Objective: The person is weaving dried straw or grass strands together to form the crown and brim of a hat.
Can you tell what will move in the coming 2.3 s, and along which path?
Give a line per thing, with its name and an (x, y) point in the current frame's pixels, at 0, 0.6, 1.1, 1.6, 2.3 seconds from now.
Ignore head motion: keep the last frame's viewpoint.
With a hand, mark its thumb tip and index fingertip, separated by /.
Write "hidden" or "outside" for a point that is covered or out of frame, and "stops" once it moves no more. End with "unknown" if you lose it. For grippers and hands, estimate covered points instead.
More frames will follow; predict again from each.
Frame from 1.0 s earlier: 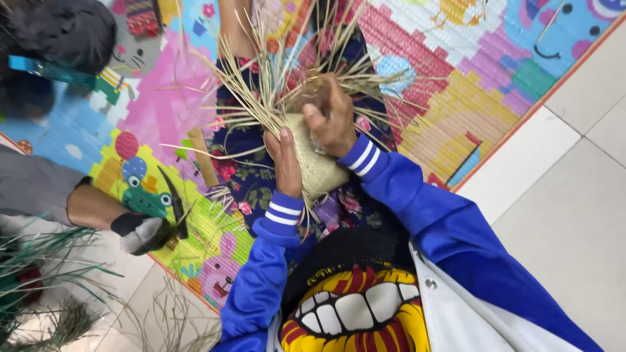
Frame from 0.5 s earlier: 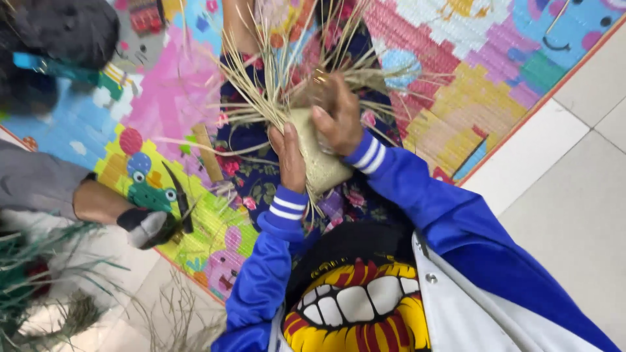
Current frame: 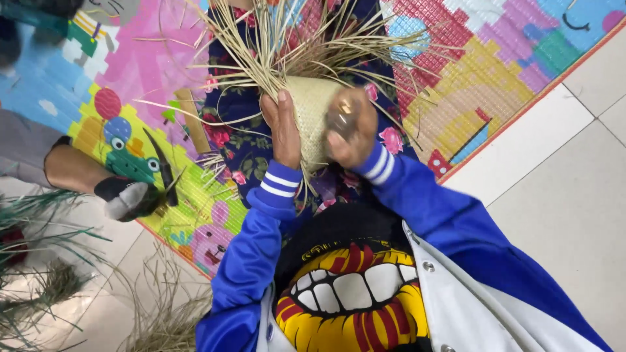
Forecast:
glass bottle with gold top: (342, 119) (372, 146) (354, 142) (334, 142) (276, 59)
left hand: (285, 93)/(276, 89) (294, 113)/(273, 96) (291, 87)/(276, 80) (290, 98)/(281, 85) (265, 97)/(288, 79)
right hand: (324, 132)/(329, 98) (374, 119)/(360, 111) (345, 125)/(353, 125) (321, 157)/(329, 122) (266, 71)/(272, 55)

